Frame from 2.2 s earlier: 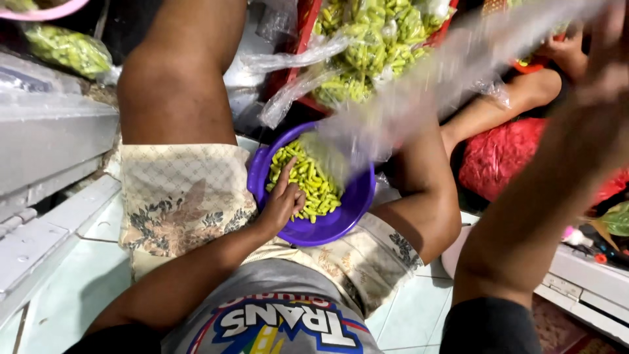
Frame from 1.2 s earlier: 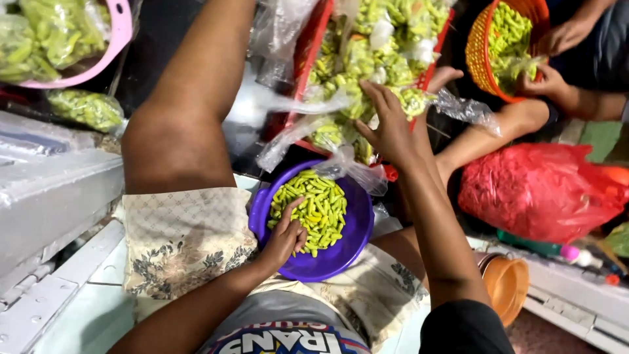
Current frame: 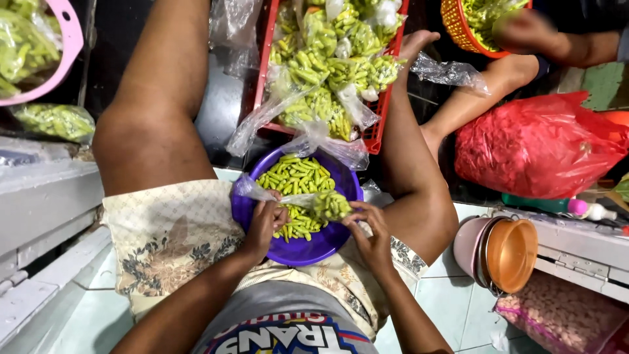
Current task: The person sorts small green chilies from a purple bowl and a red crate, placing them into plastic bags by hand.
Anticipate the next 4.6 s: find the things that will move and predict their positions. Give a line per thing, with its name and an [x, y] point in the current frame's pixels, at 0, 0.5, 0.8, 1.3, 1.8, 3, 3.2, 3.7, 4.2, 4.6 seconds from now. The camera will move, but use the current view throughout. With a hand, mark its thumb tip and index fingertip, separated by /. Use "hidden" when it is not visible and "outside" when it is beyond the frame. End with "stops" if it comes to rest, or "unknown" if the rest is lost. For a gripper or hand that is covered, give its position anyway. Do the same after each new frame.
small plastic chili bag: [319, 205] [362, 246] [347, 236] [405, 191] hidden hidden hidden hidden hidden hidden
small plastic chili bag: [300, 77] [300, 77] [300, 77] [300, 77] [300, 77] [296, 185] [303, 187] [308, 206] [310, 219] [290, 215]
left hand: [275, 201]/[282, 195] [279, 204]/[287, 208] [275, 203]/[281, 190] [273, 207]/[273, 181] [268, 197]/[276, 178] [273, 200]/[282, 185] [273, 200]/[282, 184] [275, 203]/[278, 185] [276, 201]/[284, 188] [277, 205]/[264, 176]
right hand: [346, 221]/[347, 220] [392, 278]/[395, 269] [404, 279]/[415, 272] [531, 211]/[528, 204] outside [321, 197]/[318, 170] [316, 215]/[333, 182] [330, 236]/[338, 216] [341, 252]/[344, 244] [334, 245]/[337, 232]

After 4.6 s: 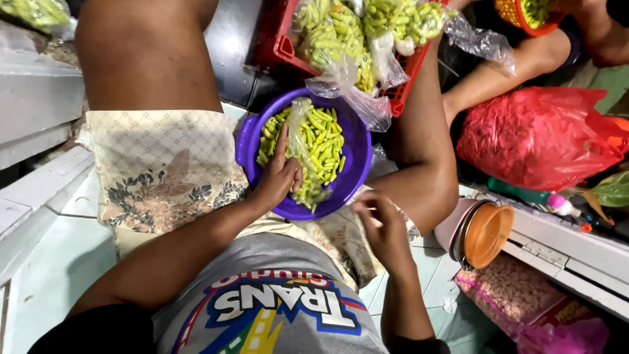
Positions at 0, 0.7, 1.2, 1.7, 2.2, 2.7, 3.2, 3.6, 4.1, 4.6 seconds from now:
small plastic chili bag: [307, 172] [312, 180] [369, 208] [399, 207] [366, 192] [369, 198] [375, 179] [381, 182] [495, 45] hidden
left hand: [294, 158]/[285, 124] [294, 155]/[285, 123] [294, 161]/[284, 124] [296, 160]/[289, 124] [297, 160]/[298, 128] [292, 153]/[300, 137] [300, 160]/[305, 147] [302, 161]/[306, 148] [297, 158]/[300, 135] [297, 161]/[307, 140]
right hand: [354, 212]/[358, 199] [329, 209]/[336, 205] [419, 254]/[430, 246] [471, 244]/[484, 238] [428, 223]/[441, 214] [411, 218]/[416, 203] [448, 195]/[453, 189] [454, 199]/[461, 190] [608, 97]/[623, 77] outside

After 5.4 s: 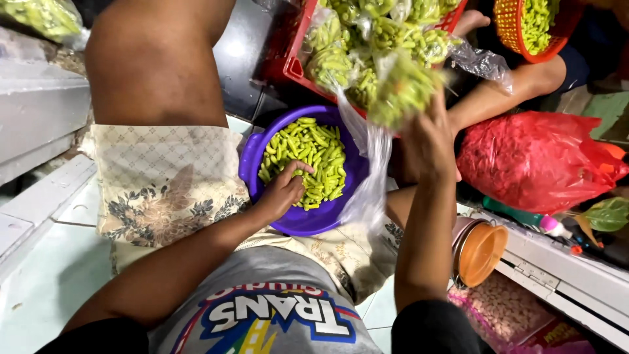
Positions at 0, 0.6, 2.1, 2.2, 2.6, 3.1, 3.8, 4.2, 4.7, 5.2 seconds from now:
small plastic chili bag: [401, 93] [372, 187] hidden hidden hidden hidden hidden hidden hidden hidden
small plastic chili bag: [332, 69] [332, 69] [332, 69] [332, 69] [332, 69] [347, 176] [334, 176] [344, 184] [363, 210] [467, 186]
left hand: [299, 179]/[313, 172] [297, 177]/[312, 174] [302, 176]/[311, 163] [301, 176]/[310, 162] [300, 176]/[310, 166] [300, 179]/[316, 174] [302, 178]/[317, 183] [302, 179]/[313, 180] [299, 179]/[306, 161] [300, 178]/[300, 149]
right hand: [408, 112]/[422, 80] [401, 176]/[399, 157] unknown

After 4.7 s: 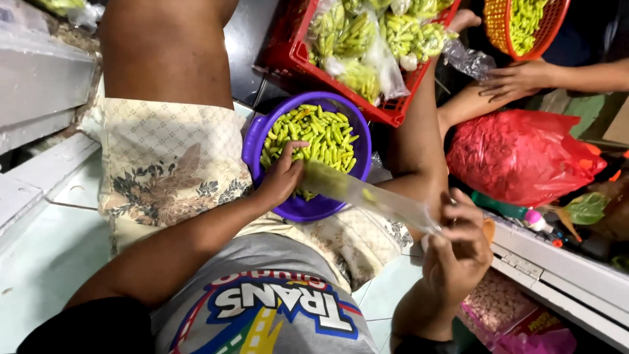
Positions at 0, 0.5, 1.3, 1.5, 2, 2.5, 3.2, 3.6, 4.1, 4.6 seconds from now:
small plastic chili bag: [364, 195] [465, 175] [500, 20] [462, 61] stops
small plastic chili bag: [366, 41] [366, 41] [366, 41] [366, 41] [394, 50] [320, 195] [323, 193] [320, 120] [327, 121] [369, 189]
left hand: [300, 163]/[307, 146] [301, 162]/[302, 133] [301, 161]/[308, 136] [300, 161]/[309, 137] [301, 157]/[314, 145] [298, 157]/[312, 145] [300, 158]/[313, 145] [300, 159]/[314, 150] [301, 158]/[315, 142] [303, 159]/[306, 150]
right hand: [436, 236]/[439, 236] [567, 178]/[585, 166] [469, 27]/[483, 2] [393, 47]/[399, 27] [390, 113]/[395, 114] [339, 171]/[341, 165] [343, 191]/[351, 178] [363, 153]/[368, 143] [366, 137]/[369, 134] [427, 217]/[432, 213]

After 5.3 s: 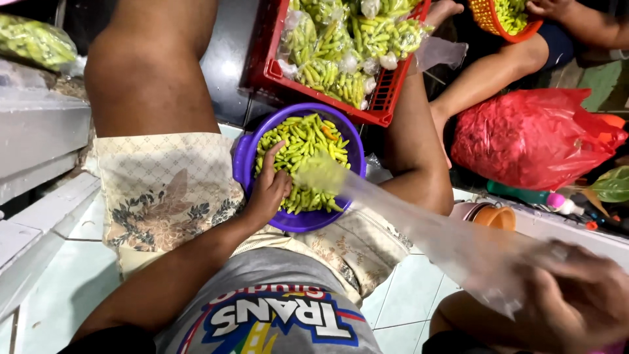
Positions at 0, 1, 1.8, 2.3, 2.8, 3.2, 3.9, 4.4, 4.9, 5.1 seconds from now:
small plastic chili bag: [351, 88] [350, 80] [338, 113] [318, 153] [296, 156] [295, 149] [305, 155] [313, 150] [314, 162] [312, 168]
small pale piece of food: hidden hidden hidden hidden hidden hidden [445, 198] [449, 290] hidden hidden
left hand: [286, 174]/[286, 143] [285, 171]/[292, 148] [284, 168]/[297, 158] [282, 170]/[291, 144] [286, 173]/[290, 160] [291, 170]/[303, 157] [296, 171]/[307, 160] [297, 170]/[311, 155] [296, 175]/[310, 161] [291, 179]/[306, 165]
right hand: [523, 266]/[531, 254] [350, 70]/[355, 48] [360, 132]/[373, 123] [323, 170]/[334, 160] [328, 189]/[324, 172] [463, 180]/[465, 174] [447, 205]/[453, 205] [469, 282]/[462, 276] outside/[473, 351] outside/[444, 348]

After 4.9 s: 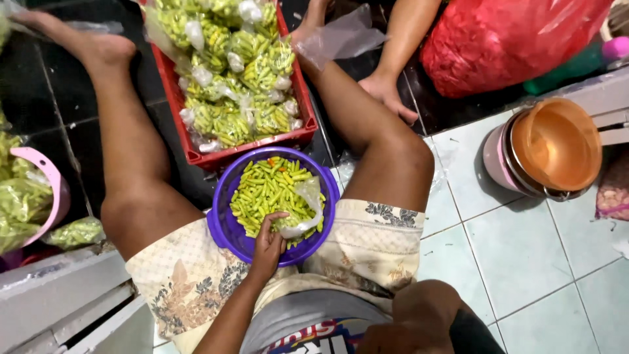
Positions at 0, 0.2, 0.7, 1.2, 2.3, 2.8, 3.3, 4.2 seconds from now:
small plastic chili bag: [303, 208] [305, 212] [310, 215] [291, 219] [291, 223] [290, 238] [293, 246] [355, 111]
left hand: [282, 231]/[287, 213] [284, 235]/[288, 217] [283, 233]/[289, 216] [284, 240]/[286, 216] [300, 246]/[306, 238] [314, 277]/[332, 254] [321, 271]/[332, 250] [311, 266]/[321, 243]
right hand: [408, 350]/[413, 331] [380, 350]/[379, 340] [294, 254]/[293, 215] [307, 235]/[310, 212] [310, 246]/[313, 242] [314, 252]/[314, 247] [336, 257]/[329, 246] [418, 62]/[406, 35]

